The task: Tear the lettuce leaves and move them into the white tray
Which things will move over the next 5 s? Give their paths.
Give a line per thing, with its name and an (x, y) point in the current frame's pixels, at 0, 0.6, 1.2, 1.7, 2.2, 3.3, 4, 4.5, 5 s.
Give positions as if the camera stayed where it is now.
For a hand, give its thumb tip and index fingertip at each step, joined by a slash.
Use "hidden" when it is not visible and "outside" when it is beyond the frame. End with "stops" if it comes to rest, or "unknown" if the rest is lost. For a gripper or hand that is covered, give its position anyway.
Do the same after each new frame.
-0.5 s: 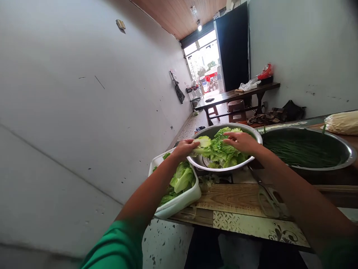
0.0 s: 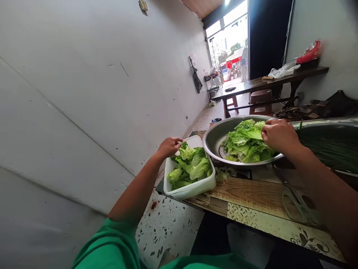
broad lettuce leaf with white rib: (256, 132) (238, 141) (199, 151) (185, 155) (183, 151) (183, 151) hidden hidden hidden
light green lettuce leaf: hidden hidden hidden (252, 138) (237, 143) (201, 168) stops
long lettuce leaf with pale stem: hidden hidden hidden hidden hidden hidden (245, 129) (240, 124) (248, 119)
left hand: (184, 145)/(186, 143) (228, 137)/(226, 130) unknown
right hand: (262, 132)/(262, 136) (243, 137)/(244, 140) (249, 132)/(238, 126) (249, 143)/(246, 147) (250, 129)/(239, 129) (255, 138)/(255, 141) (256, 133)/(254, 121) (246, 130)/(245, 126) (250, 124)/(254, 121)

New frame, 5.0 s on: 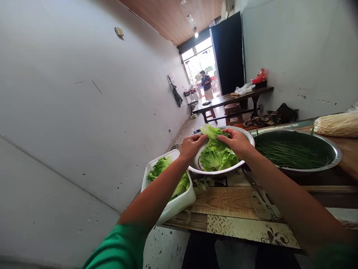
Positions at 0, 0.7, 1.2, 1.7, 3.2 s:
scissors with pale green handles: (260, 198) (260, 198) (259, 195) hidden (258, 224)
long lettuce leaf with pale stem: (213, 132) (207, 144) (224, 193) (220, 195) (223, 202)
left hand: (208, 135)/(207, 139) (204, 138)/(204, 139) (220, 187)/(217, 182) (217, 192)/(213, 188) (221, 197)/(215, 192)
right hand: (214, 136)/(218, 133) (210, 142)/(208, 149) (265, 203)/(272, 205) unknown

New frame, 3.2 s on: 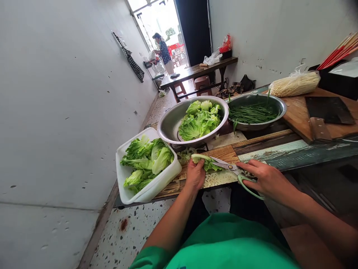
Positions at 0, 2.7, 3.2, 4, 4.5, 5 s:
scissors with pale green handles: (235, 170) (245, 157) (253, 149) hidden hidden (265, 143)
long lettuce leaf with pale stem: (208, 162) (205, 163) (214, 159) (137, 145) hidden hidden
large ruffled lettuce leaf: hidden hidden hidden (191, 126) (188, 126) (182, 107)
left hand: (206, 158)/(200, 156) (216, 155)/(214, 154) (215, 150)/(211, 148) (137, 140)/(129, 132) (180, 138)/(178, 137) (181, 111)/(178, 111)
right hand: (245, 177)/(236, 165) (261, 153)/(245, 154) (255, 148)/(251, 145) (227, 134)/(226, 131) (193, 125)/(197, 121) (192, 101)/(193, 101)

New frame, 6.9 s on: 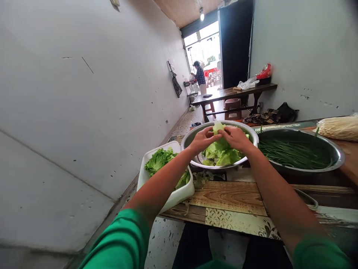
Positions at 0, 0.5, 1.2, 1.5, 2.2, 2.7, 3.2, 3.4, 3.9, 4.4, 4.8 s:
wide pale lettuce leaf: (220, 135) (213, 137) (208, 137) (196, 137) (172, 174) (163, 180) stops
light green lettuce leaf: hidden hidden hidden hidden (223, 140) (205, 142) (161, 142) (158, 155) (162, 157) (156, 161) hidden
large green lettuce leaf: hidden hidden hidden hidden hidden hidden hidden hidden (219, 143) (209, 139) (205, 140)
left hand: (223, 135)/(219, 129) (206, 133)/(201, 133) (194, 132)/(189, 132) (183, 133)/(180, 132) (171, 175)/(173, 163) (203, 148)/(202, 138) (155, 146)/(152, 138) (160, 155)/(157, 148) (160, 163)/(161, 161) (210, 143)/(205, 124) (195, 133)/(194, 135)
right hand: (219, 131)/(221, 137) (215, 126)/(209, 137) (215, 134)/(218, 134) (216, 134)/(217, 138) (221, 138)/(221, 136) (210, 140)/(209, 139) (228, 141)/(229, 138) (232, 153)/(227, 141) (227, 141)/(229, 142) (219, 131)/(219, 134) (215, 142)/(217, 139)

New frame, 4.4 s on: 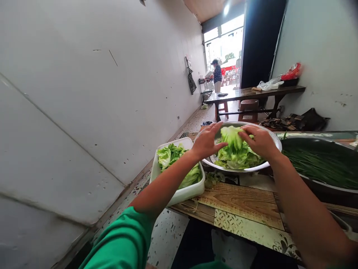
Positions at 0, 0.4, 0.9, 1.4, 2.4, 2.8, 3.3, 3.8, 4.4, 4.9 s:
large green lettuce leaf: (233, 140) (230, 140) (232, 139) (181, 164) stops
broad green lettuce leaf: hidden hidden hidden hidden hidden (242, 151) (243, 148) (240, 142) (233, 134) (233, 151)
left hand: (227, 144)/(224, 123) (211, 131)/(211, 133) (209, 136)/(206, 137) (171, 154)/(172, 154) (206, 152)/(211, 150) (242, 160)/(233, 160) (240, 157)/(235, 160) (228, 145)/(227, 146) (230, 145)/(223, 139) (231, 134)/(219, 135)
right hand: (239, 132)/(238, 135) (233, 143)/(234, 141) (239, 132)/(242, 132) (243, 161)/(234, 157) (248, 158)/(238, 156) (252, 145)/(249, 143) (253, 149)/(251, 148) (258, 136)/(258, 139) (240, 135)/(237, 132) (240, 132)/(238, 134)

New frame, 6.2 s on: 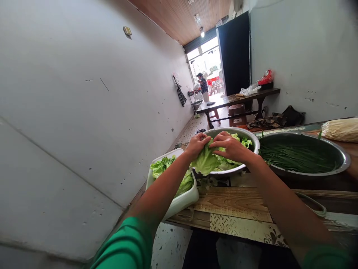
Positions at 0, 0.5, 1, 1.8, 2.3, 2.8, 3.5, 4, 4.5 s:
broad green lettuce leaf: (205, 159) (214, 151) (216, 150) (175, 153) (173, 175) (166, 171) stops
small lettuce scrap: hidden hidden hidden (214, 175) (209, 188) stops
crinkled lettuce leaf: hidden hidden hidden hidden (228, 141) (237, 142) (218, 146) (215, 146) (209, 142)
left hand: (214, 137)/(207, 139) (214, 149)/(214, 147) (215, 144)/(219, 149) (173, 152)/(176, 154) (168, 167)/(165, 169) (192, 157)/(191, 154) (215, 151)/(214, 137) (213, 147)/(211, 140) (206, 143)/(202, 136)
right hand: (213, 151)/(209, 150) (216, 146)/(215, 149) (220, 141)/(218, 145) (206, 168)/(205, 172) (229, 150)/(228, 149) (241, 141)/(241, 144) (221, 145)/(224, 142) (219, 143)/(223, 143) (209, 152)/(209, 141)

